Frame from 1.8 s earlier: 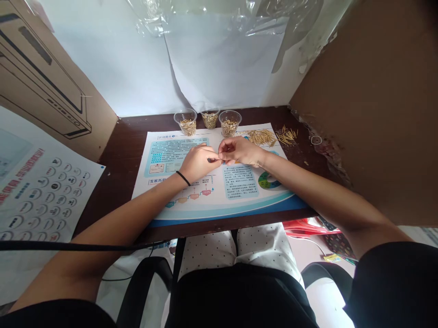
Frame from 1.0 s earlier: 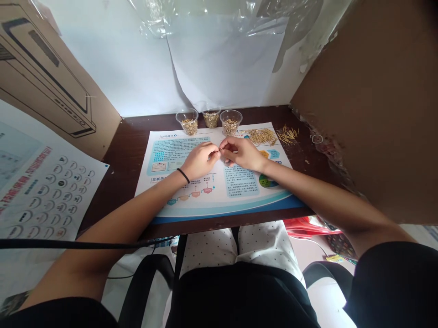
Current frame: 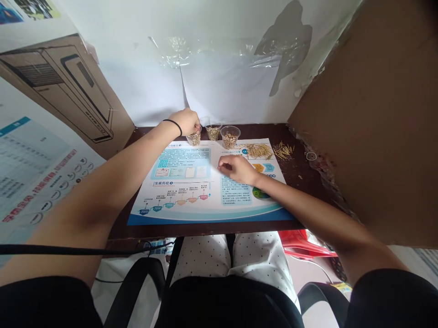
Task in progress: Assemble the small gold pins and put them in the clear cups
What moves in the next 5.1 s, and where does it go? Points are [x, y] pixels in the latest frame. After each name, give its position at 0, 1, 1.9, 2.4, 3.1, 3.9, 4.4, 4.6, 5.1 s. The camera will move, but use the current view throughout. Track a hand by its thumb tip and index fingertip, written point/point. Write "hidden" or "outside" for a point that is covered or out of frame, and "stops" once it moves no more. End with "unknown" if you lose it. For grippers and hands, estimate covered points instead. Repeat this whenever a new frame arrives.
left hand: [194, 132]/[196, 133] [212, 157]/[209, 167] [213, 161]/[210, 171] [213, 165]/[212, 175] [213, 159]/[213, 170] [215, 168]/[217, 164] [215, 167]/[218, 156] [218, 163]/[214, 167] [217, 164]/[215, 167]
right hand: [221, 169]/[223, 173] [215, 164]/[221, 171] [217, 165]/[222, 173] [218, 167]/[220, 174] [217, 161]/[220, 168] [216, 163]/[219, 166] [215, 167]/[216, 168] stops

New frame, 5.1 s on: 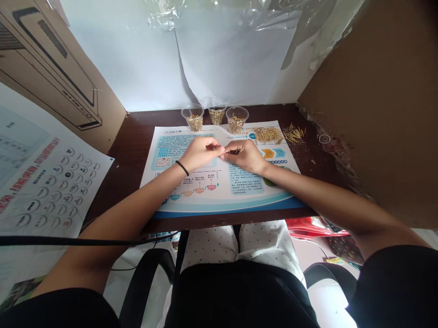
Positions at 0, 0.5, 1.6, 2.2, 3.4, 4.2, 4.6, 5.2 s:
small gold pin: hidden hidden hidden hidden [253, 128] [220, 147] stops
left hand: [224, 150]/[221, 153] [224, 152]/[222, 154] [217, 144]/[215, 154] [215, 146]/[214, 152] [223, 107]/[225, 112] [217, 146]/[218, 149] [217, 144]/[216, 156] [216, 143]/[216, 155]

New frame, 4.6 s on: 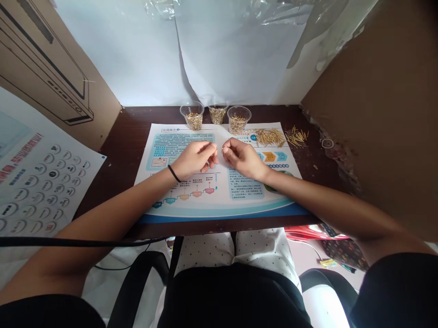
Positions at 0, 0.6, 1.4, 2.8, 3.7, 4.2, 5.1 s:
left hand: [217, 145]/[215, 158] [216, 145]/[215, 157] [219, 148]/[217, 160] [216, 144]/[216, 157] [219, 160]/[221, 150] stops
right hand: [222, 149]/[226, 155] [223, 149]/[229, 158] [222, 153]/[231, 162] [221, 146]/[226, 154] [220, 152]/[224, 156] [218, 158]/[224, 155] [219, 158]/[226, 155]

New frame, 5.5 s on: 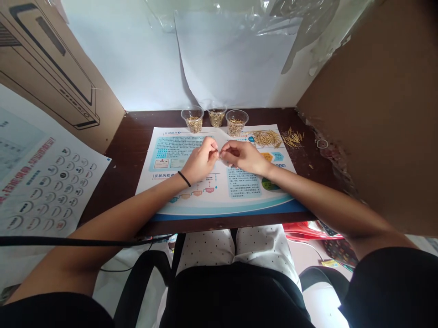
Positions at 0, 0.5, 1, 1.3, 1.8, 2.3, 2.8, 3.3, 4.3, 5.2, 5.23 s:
left hand: [216, 153]/[216, 150] [202, 123]/[204, 123] [193, 117]/[196, 118] [196, 114]/[196, 114] [210, 147]/[208, 149] [216, 149]/[213, 161] [214, 146]/[211, 159] [214, 149]/[213, 160] [215, 149]/[213, 160] [216, 150]/[216, 163] [217, 150]/[216, 163]

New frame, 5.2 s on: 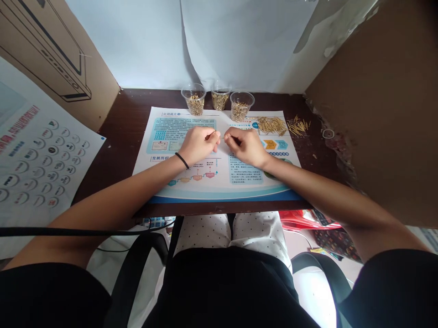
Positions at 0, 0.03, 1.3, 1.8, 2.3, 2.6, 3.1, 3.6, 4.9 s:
small gold pin: [224, 138] [224, 138] [225, 133] [225, 133] [225, 141] [225, 141] [227, 141] [255, 122] hidden
left hand: [218, 134]/[217, 148] [218, 134]/[217, 148] [220, 131]/[222, 140] [223, 143]/[227, 131] [224, 147]/[232, 117] [226, 146]/[234, 120] [225, 146]/[231, 120] [223, 135]/[227, 121] [217, 99]/[227, 101]
right hand: [226, 137]/[229, 146] [226, 137]/[229, 146] [225, 129]/[229, 138] [223, 136]/[227, 142] [219, 140]/[228, 139] [219, 143]/[229, 140] [220, 138]/[228, 139] [251, 126]/[254, 129] [237, 104]/[236, 102]

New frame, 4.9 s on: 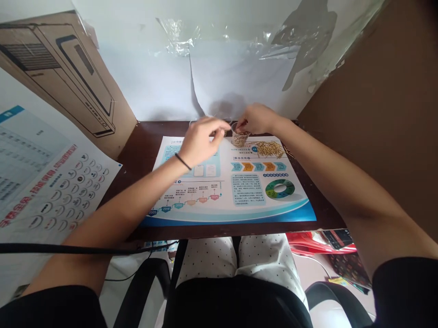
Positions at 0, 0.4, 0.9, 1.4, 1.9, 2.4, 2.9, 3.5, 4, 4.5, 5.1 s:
small gold pin: hidden hidden [251, 126] [254, 129] [233, 151] [229, 159] stops
small gold pin insert: hidden hidden hidden [231, 122] [227, 154] hidden hidden [227, 155] stops
left hand: [221, 132]/[229, 133] [221, 125]/[227, 123] [224, 122]/[223, 119] [226, 124]/[217, 133] [227, 151]/[228, 161] [227, 147]/[222, 165] [227, 146]/[218, 165] [225, 152]/[226, 159] [227, 145]/[224, 164] [228, 151]/[226, 165] [231, 153]/[228, 166]
right hand: [238, 132]/[237, 131] [240, 122]/[240, 124] [254, 119]/[253, 123] [257, 130]/[259, 128] [233, 150]/[235, 152] [227, 159]/[230, 166] [230, 157]/[234, 167] [230, 154]/[235, 161] [230, 154]/[234, 164] [230, 158]/[235, 167] [231, 160]/[238, 169]

